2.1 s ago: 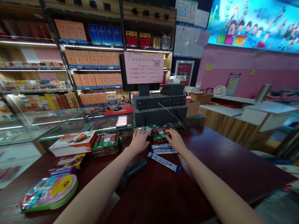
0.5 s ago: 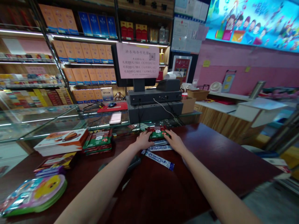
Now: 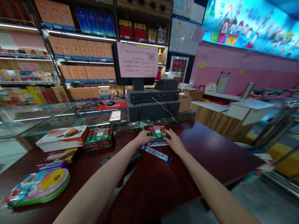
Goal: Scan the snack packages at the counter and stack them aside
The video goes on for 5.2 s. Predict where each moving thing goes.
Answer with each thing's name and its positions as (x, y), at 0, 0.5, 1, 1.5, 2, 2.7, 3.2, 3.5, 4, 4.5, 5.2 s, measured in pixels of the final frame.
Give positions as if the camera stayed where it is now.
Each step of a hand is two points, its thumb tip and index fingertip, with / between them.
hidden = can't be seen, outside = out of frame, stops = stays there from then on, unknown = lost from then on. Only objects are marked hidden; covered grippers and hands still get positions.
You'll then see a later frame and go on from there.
green and brown chocolate packet: (156, 132) (150, 130) (131, 130) (118, 130) (112, 132) (109, 131) (110, 133) (109, 132) (110, 135) (108, 137) (108, 140)
left hand: (154, 138)/(153, 136) (144, 137)/(145, 135) (123, 136)/(126, 131) (109, 140)/(110, 131) (103, 145)/(102, 132) (97, 144)/(97, 132) (98, 146)/(98, 133) (98, 145)/(100, 134) (97, 145)/(100, 139) (96, 142)/(96, 138) (96, 139)/(99, 131)
right hand: (165, 138)/(163, 130) (158, 138)/(155, 127) (141, 137)/(138, 126) (129, 138)/(126, 127) (126, 141)/(121, 129) (124, 140)/(118, 130) (125, 140)/(119, 131) (124, 140)/(118, 131) (124, 137)/(120, 133) (121, 136)/(120, 134) (119, 135)/(120, 134)

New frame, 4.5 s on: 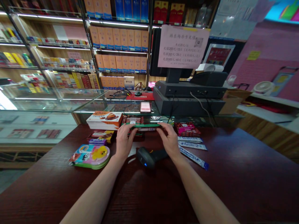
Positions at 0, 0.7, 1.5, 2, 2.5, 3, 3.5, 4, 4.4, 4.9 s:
green and brown chocolate packet: (146, 127) (146, 130) (145, 128) (143, 129) (143, 129) (134, 126) (132, 127) stops
black handheld barcode scanner: (150, 157) (150, 157) (150, 157) (150, 157) (150, 157) (150, 157) (150, 157) (151, 157) (150, 152) (153, 142)
left hand: (136, 129)/(135, 126) (136, 127)/(139, 120) (141, 137)/(139, 117) (139, 137)/(138, 117) (137, 136)/(138, 118) (130, 133)/(129, 116) (128, 134)/(127, 117) (127, 134)/(127, 117) (125, 133)/(125, 116) (124, 134)/(124, 117)
right hand: (159, 128)/(158, 126) (156, 127)/(156, 127) (156, 126)/(157, 125) (154, 127)/(154, 127) (153, 128)/(153, 125) (157, 131)/(156, 123) (157, 143)/(153, 137) (158, 167)/(149, 145) (157, 157)/(151, 142) (158, 148)/(157, 129)

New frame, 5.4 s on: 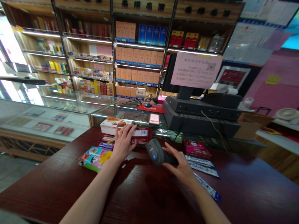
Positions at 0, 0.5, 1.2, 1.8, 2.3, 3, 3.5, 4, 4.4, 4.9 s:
green and brown chocolate packet: (140, 135) (140, 136) (140, 135) (146, 139) (155, 146) (158, 145) (158, 143) (156, 141) (155, 136) (147, 132)
black handheld barcode scanner: (160, 154) (159, 156) (156, 176) stops
left hand: (133, 143)/(136, 126) (133, 142)/(136, 126) (134, 142)/(136, 126) (138, 145)/(143, 129) (146, 150)/(153, 135) (147, 147)/(153, 134) (145, 141)/(147, 136) (141, 142)/(143, 142) (144, 144)/(146, 136) (138, 139)/(140, 129)
right hand: (164, 162)/(165, 143) (165, 163)/(166, 143) (166, 185)/(156, 157) (167, 152)/(165, 144) (165, 149)/(165, 144) (167, 147)/(168, 148) (168, 147)/(169, 149) (164, 149)/(163, 142) (162, 147)/(163, 136) (155, 144)/(153, 132)

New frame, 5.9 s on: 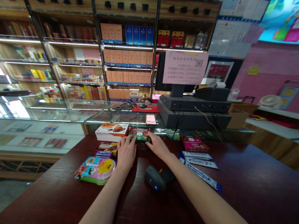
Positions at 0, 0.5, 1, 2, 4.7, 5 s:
pink and brown chocolate packet: (194, 142) (194, 142) (194, 142) (194, 142) (186, 143) (175, 138)
left hand: (134, 145)/(137, 137) (131, 145)/(131, 130) (131, 144)/(132, 131) (143, 141)/(149, 133) unknown
right hand: (148, 142)/(144, 137) (146, 141)/(144, 136) (146, 141)/(143, 135) (166, 143)/(164, 136) (195, 152)/(192, 140) (185, 150)/(183, 136)

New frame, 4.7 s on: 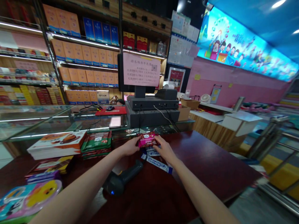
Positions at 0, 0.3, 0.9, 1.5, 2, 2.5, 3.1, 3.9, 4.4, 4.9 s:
pink and brown chocolate packet: (147, 139) (137, 137) (121, 137) (114, 140) (115, 141) (115, 146) (115, 143) (116, 145) (113, 147) (105, 144)
right hand: (155, 146)/(152, 136) (146, 146)/(144, 134) (132, 147)/(129, 134) (128, 149)/(123, 136) (133, 146)/(125, 138) (130, 146)/(125, 142) (125, 145)/(126, 144) (125, 142)/(127, 142) (122, 144)/(124, 144) (125, 145)/(126, 137)

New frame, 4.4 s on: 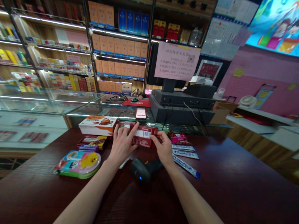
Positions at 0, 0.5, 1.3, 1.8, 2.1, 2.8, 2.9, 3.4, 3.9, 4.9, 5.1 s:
black handheld barcode scanner: (146, 169) (146, 169) (146, 169) (144, 162) (146, 148) (146, 145) (146, 145) (145, 158) (145, 165) stops
pink and brown chocolate packet: (143, 136) (136, 132) (127, 130) (125, 129) (125, 129) (125, 129) (125, 129) (126, 129) (127, 130) (144, 136) (144, 136)
left hand: (136, 142)/(138, 123) (128, 138)/(130, 122) (123, 138)/(122, 121) (121, 137)/(120, 121) stops
right hand: (152, 135)/(153, 136) (154, 137)/(155, 130) (160, 173)/(149, 151) (152, 172)/(144, 154) (151, 156)/(148, 137) (151, 153)/(151, 133) (151, 153)/(151, 133) (153, 165)/(146, 141) (154, 173)/(142, 149) (152, 140)/(153, 134) (153, 140)/(154, 137)

